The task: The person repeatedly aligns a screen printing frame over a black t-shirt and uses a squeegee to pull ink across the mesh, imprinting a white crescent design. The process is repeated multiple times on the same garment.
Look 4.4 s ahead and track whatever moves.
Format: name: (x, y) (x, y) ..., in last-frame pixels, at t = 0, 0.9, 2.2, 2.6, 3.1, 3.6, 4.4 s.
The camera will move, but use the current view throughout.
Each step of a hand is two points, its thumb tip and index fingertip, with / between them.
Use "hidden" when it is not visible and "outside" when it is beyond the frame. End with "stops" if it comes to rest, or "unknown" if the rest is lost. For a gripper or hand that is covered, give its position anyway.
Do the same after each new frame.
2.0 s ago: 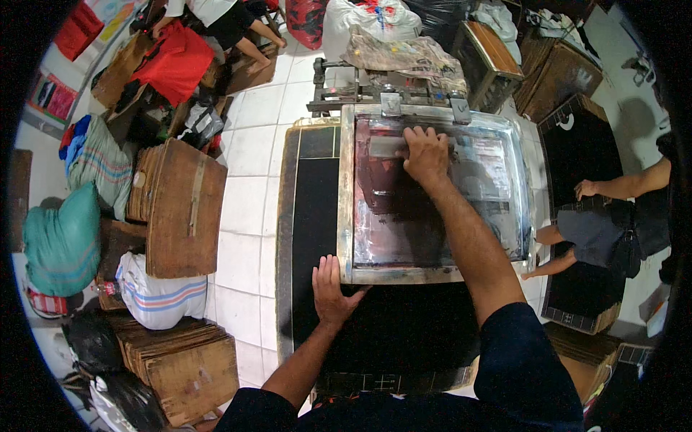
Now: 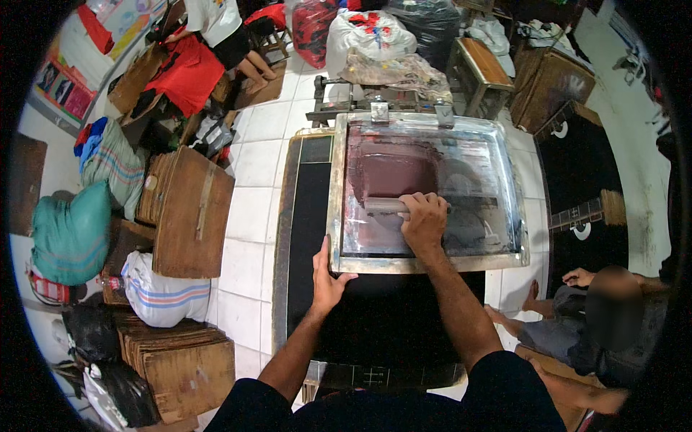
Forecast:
squeegee: (402, 205) (432, 7) outside outside outside outside hidden
hinged screen printing frame: (427, 192) (430, 89) (455, 63) (447, 72) (460, 80) (458, 87) (444, 57)
board with black shirt: hidden hidden (217, 342) (310, 337) (354, 269) (363, 272) (371, 276)
left hand: (355, 275)/(324, 238) (303, 358)/(308, 357) (180, 305)/(177, 303) (448, 408)/(452, 399) (278, 350)/(281, 357) (258, 333)/(267, 342) (299, 352)/(274, 344)
right hand: (408, 219)/(405, 202) (448, 22)/(464, 3) outside outside (424, 5)/outside (439, 12)/outside outside

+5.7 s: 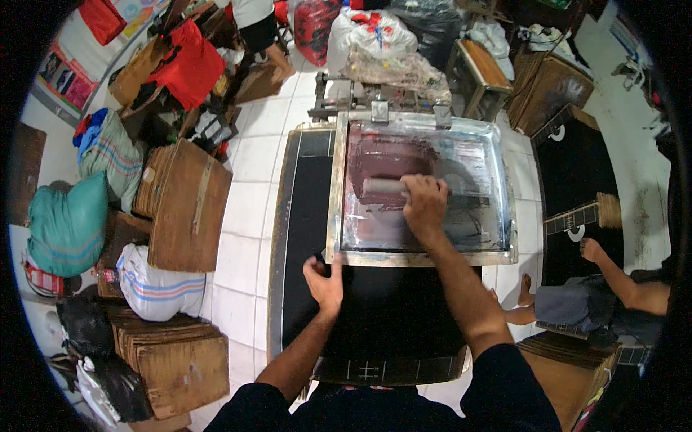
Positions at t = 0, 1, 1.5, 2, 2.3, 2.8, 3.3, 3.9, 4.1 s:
squeegee: (400, 188) (393, 188) (400, 151) (394, 152) (391, 146) (393, 189) (396, 171) (394, 131) (394, 150)
left hand: (341, 256)/(321, 256) (355, 276)/(322, 242) (350, 275)/(318, 243) (358, 277)/(325, 243) (358, 276)/(326, 242) (361, 268)/(324, 239) stops
right hand: (409, 194)/(406, 181) (396, 189)/(393, 180) (396, 153)/(400, 143) (389, 159)/(394, 147) (390, 151)/(393, 136) (402, 194)/(397, 182) (401, 176)/(400, 161) (394, 141)/(397, 123) (394, 160)/(396, 144)

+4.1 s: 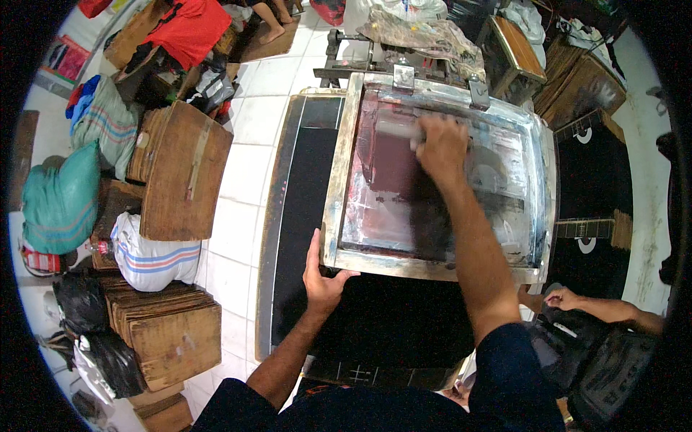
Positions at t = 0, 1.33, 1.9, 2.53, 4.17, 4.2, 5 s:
squeegee: (417, 130) outside outside outside outside outside outside
hinged screen printing frame: (441, 181) (490, 66) (506, 66) (524, 74) (543, 55) (544, 56) (547, 96)
board with black shirt: hidden (306, 288) (289, 270) (164, 327) (372, 266) stops
left hand: (358, 269)/(317, 230) (305, 343)/(305, 340) (277, 348)/(275, 347) (143, 278)/(139, 277) (277, 335)/(258, 329) (277, 335)/(258, 329) (283, 284)/(259, 272)
right hand: (416, 141)/(421, 123) outside outside outside outside outside (536, 7)/outside

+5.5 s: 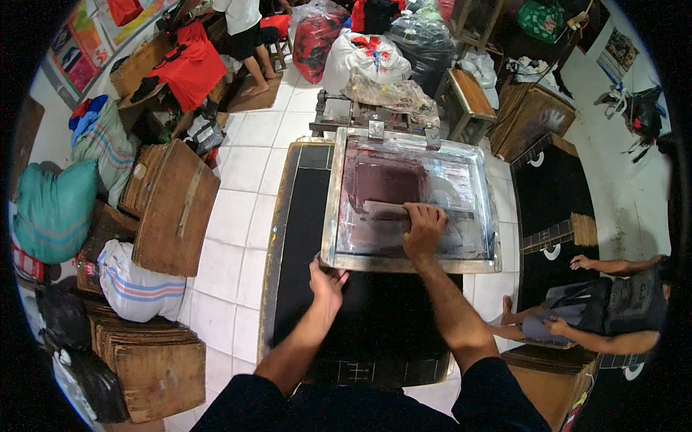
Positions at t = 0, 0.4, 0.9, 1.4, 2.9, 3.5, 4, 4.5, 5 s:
squeegee: (400, 211) (386, 157) (388, 171) (387, 195) (387, 165) (412, 186) (442, 47) (458, 20) (452, 10)
hinged screen printing frame: (411, 200) (405, 201) (405, 202) (408, 206) (409, 203) (422, 187) (458, 119) (424, 93) (420, 83)
board with black shirt: hidden hidden hidden hidden hidden hidden hidden (295, 309) (270, 292)
left hand: (316, 255)/(329, 256) (354, 278)/(321, 247) (354, 279)/(323, 248) (352, 281)/(322, 248) (344, 277)/(312, 241) (347, 246)/(302, 199) (276, 339)/(278, 342) (296, 373)/(290, 370) (253, 371)/(251, 365)
right hand: (409, 223)/(407, 208) (388, 162)/(390, 151) (390, 180)/(390, 163) (390, 204)/(391, 187) (385, 172)/(387, 160) (421, 205)/(424, 189) (458, 64)/(465, 45) (469, 32)/(483, 18) (462, 22)/(475, 8)

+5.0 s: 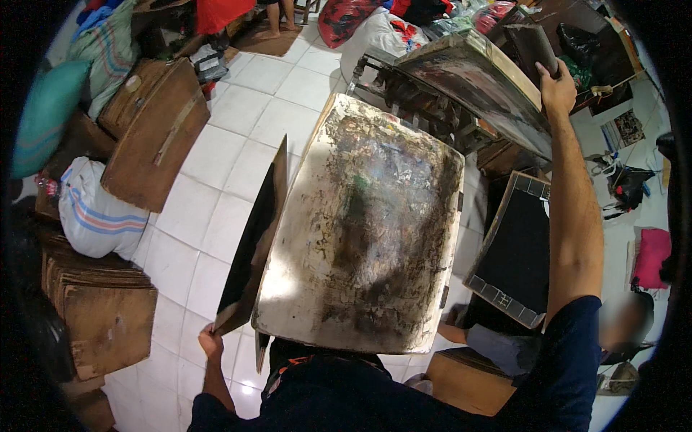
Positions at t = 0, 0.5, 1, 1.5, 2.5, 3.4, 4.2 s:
squeegee: (533, 50) (520, 44) (512, 34) (506, 57) (529, 75) hidden (427, 186)
hinged screen printing frame: (481, 89) (511, 115) (512, 116) (507, 127) (513, 122) (516, 109) (437, 184)
board with black shirt: (252, 243) (268, 293) (376, 268) (354, 229) (367, 251) (370, 239) (378, 239)
left hand: (220, 330)/(219, 323) (171, 207)/(164, 210) (440, 363)/(445, 353) (228, 291)/(216, 295) (264, 316)/(242, 307) (263, 298)/(237, 286) (339, 204)/(344, 213)
right hand: (538, 62)/(550, 57) (526, 63)/(534, 52) (518, 55)/(527, 42) (513, 78)/(523, 66) (530, 81)/(540, 75) (539, 58)/(550, 53) (433, 196)/(435, 183)

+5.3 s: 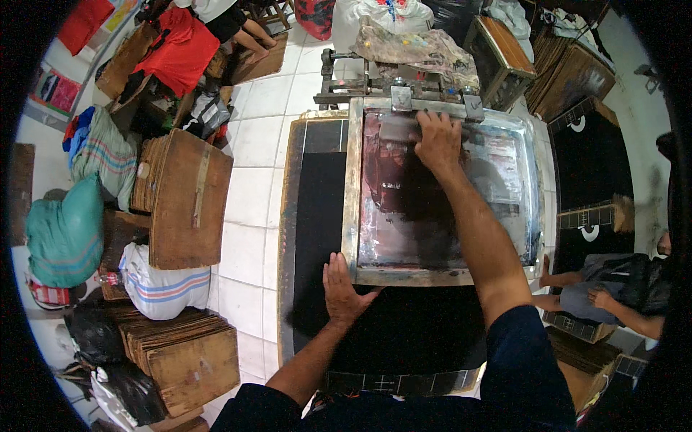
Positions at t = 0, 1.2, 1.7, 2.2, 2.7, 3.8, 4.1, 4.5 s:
squeegee: (416, 127) (425, 183) (416, 133) (438, 245) outside outside outside outside
hinged screen printing frame: (443, 194) (451, 204) (450, 202) (460, 208) (509, 91) (471, 32) (480, 22) (517, 46)
board with black shirt: hidden hidden hidden hidden hidden (322, 295) (280, 279) (249, 316)
left hand: (379, 287)/(340, 254) (380, 284)/(340, 248) (379, 286)/(339, 250) (380, 287)/(332, 244) (270, 256)/(256, 242) (317, 380)/(317, 373) (266, 357)/(264, 354) (201, 301)/(194, 298)
right hand: (420, 140)/(421, 124) (429, 186)/(430, 168) (416, 140)/(421, 123) (445, 249)/(443, 235) (550, 15)/outside unknown

